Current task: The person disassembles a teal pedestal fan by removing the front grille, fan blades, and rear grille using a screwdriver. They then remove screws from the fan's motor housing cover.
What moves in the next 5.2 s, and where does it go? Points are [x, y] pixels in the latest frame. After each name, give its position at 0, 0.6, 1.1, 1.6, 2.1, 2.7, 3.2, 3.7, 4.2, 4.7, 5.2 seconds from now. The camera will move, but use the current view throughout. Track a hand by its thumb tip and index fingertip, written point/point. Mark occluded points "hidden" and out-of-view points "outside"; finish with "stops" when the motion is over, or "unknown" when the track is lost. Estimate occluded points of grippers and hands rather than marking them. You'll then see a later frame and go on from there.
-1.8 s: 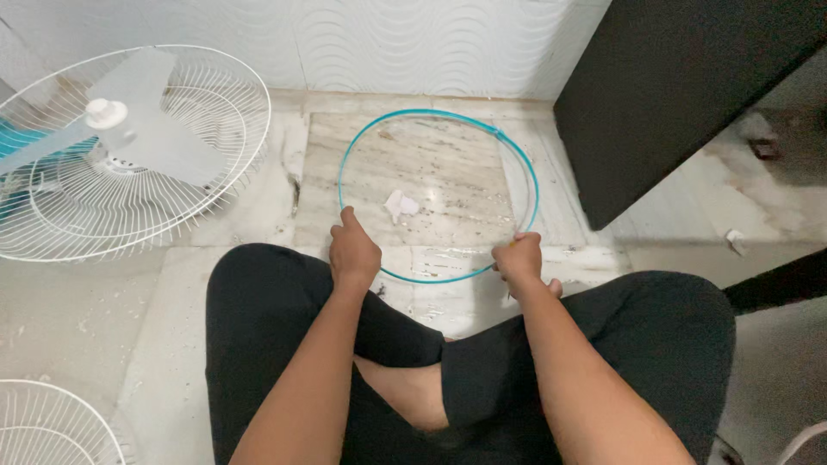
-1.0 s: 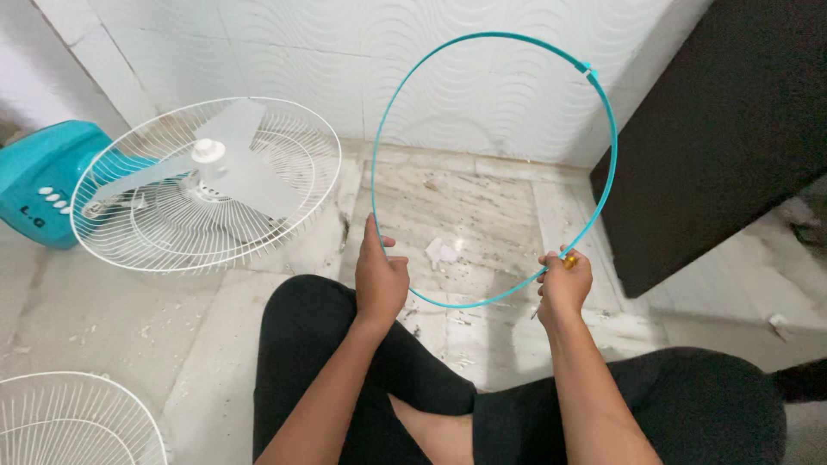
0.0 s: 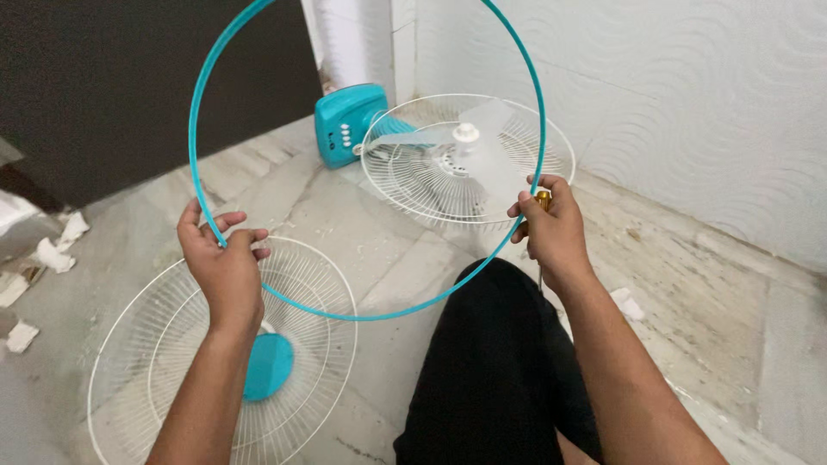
teal plastic grille ring: [367, 149] [229, 274] [214, 373] [204, 378] [188, 389] [296, 287] stops
yellow screwdriver: [543, 201] [393, 263] [352, 318] [351, 310] [410, 270] [577, 223] [581, 228] [647, 248] outside outside outside
teal fan body with white rear grille: [420, 149] [420, 149] [420, 149] [420, 149] [420, 149] [420, 149] [451, 141] [491, 157] [637, 209] [692, 257] [697, 277]
translucent three-blade fan propeller: [469, 142] [469, 142] [469, 142] [469, 142] [469, 142] [469, 142] [495, 137] [539, 155] [704, 216] [758, 279] [770, 296]
white blade cap nut: [467, 132] [467, 132] [467, 132] [467, 132] [467, 132] [467, 132] [467, 132] [538, 144] [707, 203] [770, 266] [790, 284]
left hand: [248, 232]/[198, 198] [91, 304]/[100, 322] [87, 384]/[68, 416] [74, 371]/[66, 385] [136, 290]/[119, 284] [385, 153]/[374, 143] [423, 184]/[397, 168] [464, 203]/[432, 173] [621, 272]/[569, 230] [680, 359]/[617, 302] [695, 386]/[621, 324]
right hand: [522, 195]/[528, 182] [365, 269]/[375, 252] [333, 335]/[343, 314] [331, 320]/[337, 303] [385, 278]/[390, 262] [554, 231]/[563, 206] [564, 243]/[567, 202] [621, 254]/[629, 221] [806, 320]/[813, 314] outside outside

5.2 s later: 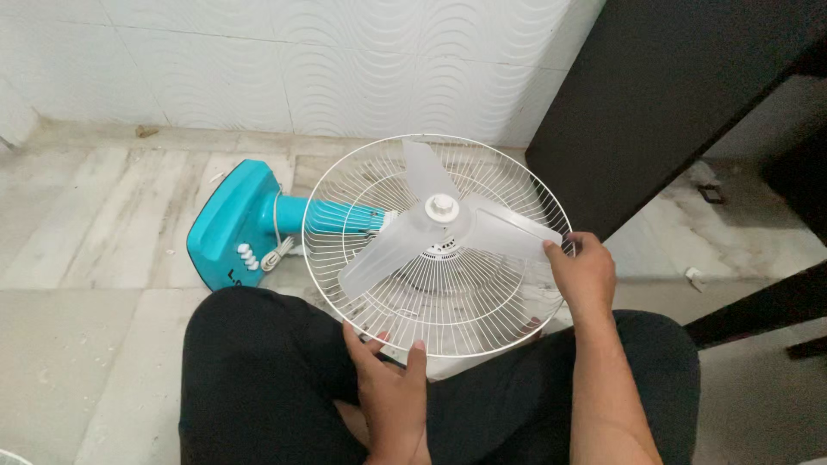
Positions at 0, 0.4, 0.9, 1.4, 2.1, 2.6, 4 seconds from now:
yellow screwdriver: [508, 234] [515, 234] [518, 248] [472, 234] [473, 234] [469, 231] [467, 227]
translucent three-blade fan propeller: [441, 218] [444, 217] [449, 229] [446, 236] [447, 238] [444, 241] [441, 243]
white blade cap nut: [442, 207] [448, 209] [448, 209] [449, 220] [451, 226] [447, 227] [444, 229]
left hand: [419, 349]/[341, 326] [373, 287]/[336, 247] [458, 262]/[431, 209] [453, 261]/[439, 202] [453, 268]/[444, 215] [457, 266]/[430, 219] [459, 279]/[430, 236]
right hand: [548, 246]/[573, 239] [505, 228]/[514, 214] [505, 242]/[507, 230] [453, 246]/[466, 221] [460, 240]/[467, 222] [458, 245]/[462, 218] [443, 242]/[459, 218]

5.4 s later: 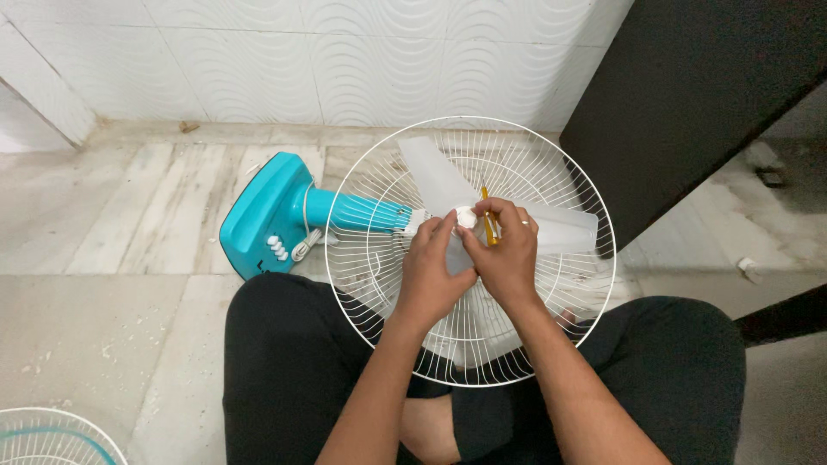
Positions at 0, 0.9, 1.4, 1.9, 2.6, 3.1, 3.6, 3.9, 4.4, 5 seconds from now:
right hand: [461, 231]/[478, 209] [466, 234]/[470, 206] [460, 233]/[475, 205] [466, 235]/[470, 207] [457, 232]/[480, 207] [474, 236]/[493, 216] [482, 241]/[488, 211] [481, 242]/[495, 215] [480, 242]/[492, 208] [485, 239]/[499, 209]

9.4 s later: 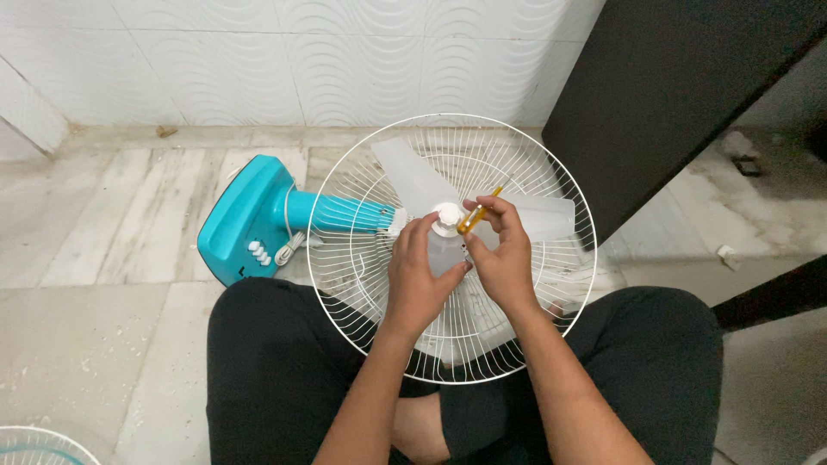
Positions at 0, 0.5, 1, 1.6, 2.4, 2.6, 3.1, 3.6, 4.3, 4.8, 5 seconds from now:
yellow screwdriver: [481, 209] [475, 213] [482, 212] [483, 209] [474, 218] [477, 220] [477, 216] [483, 210] [273, 229] outside outside
translucent three-blade fan propeller: [447, 231] [446, 231] [447, 230] [446, 230] [447, 231] [448, 231] [446, 231] [449, 228] [443, 252] stops
white blade cap nut: [448, 216] [447, 217] [447, 216] [446, 216] [446, 216] [449, 217] [445, 215] [445, 217] [218, 244] outside outside
left hand: [466, 268]/[433, 214] [467, 266]/[432, 216] [467, 268]/[431, 215] [468, 267]/[422, 211] [465, 268]/[434, 212] [467, 269]/[435, 208] [467, 266]/[429, 213] [454, 253]/[432, 213] [221, 260]/[213, 244] outside outside
right hand: [469, 238]/[478, 203] [467, 238]/[472, 207] [472, 233]/[477, 205] [471, 234]/[479, 199] [467, 243]/[470, 209] [467, 238]/[472, 211] [460, 238]/[476, 207] [460, 230]/[478, 204] [259, 252]/[268, 218] outside outside

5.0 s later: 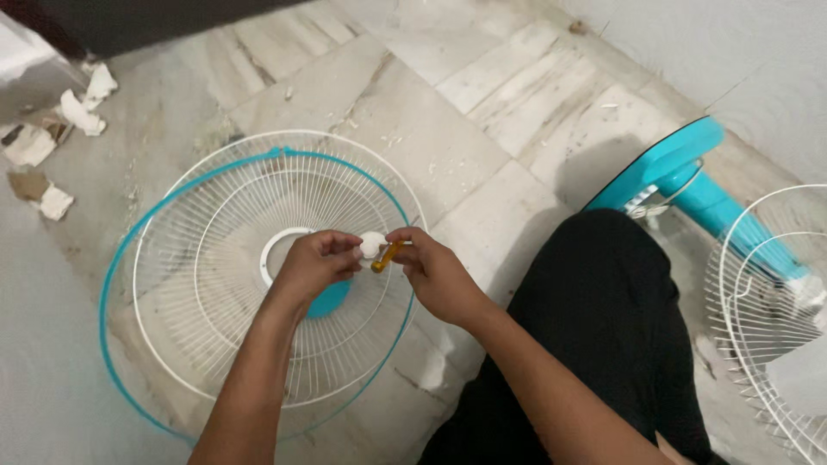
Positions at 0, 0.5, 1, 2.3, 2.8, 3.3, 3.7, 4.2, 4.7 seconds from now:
yellow screwdriver: [389, 252] [386, 259] [641, 192] outside outside outside outside outside outside
translucent three-blade fan propeller: [801, 377] [801, 377] [801, 377] outside outside outside outside outside outside
white blade cap nut: [371, 247] [363, 270] stops
left hand: [359, 252]/[361, 244] [360, 251]/[358, 242] [514, 188]/[512, 174] outside outside outside outside outside outside
right hand: [407, 268]/[390, 240] [401, 280]/[382, 250] [615, 222]/[637, 182] outside outside outside outside outside outside

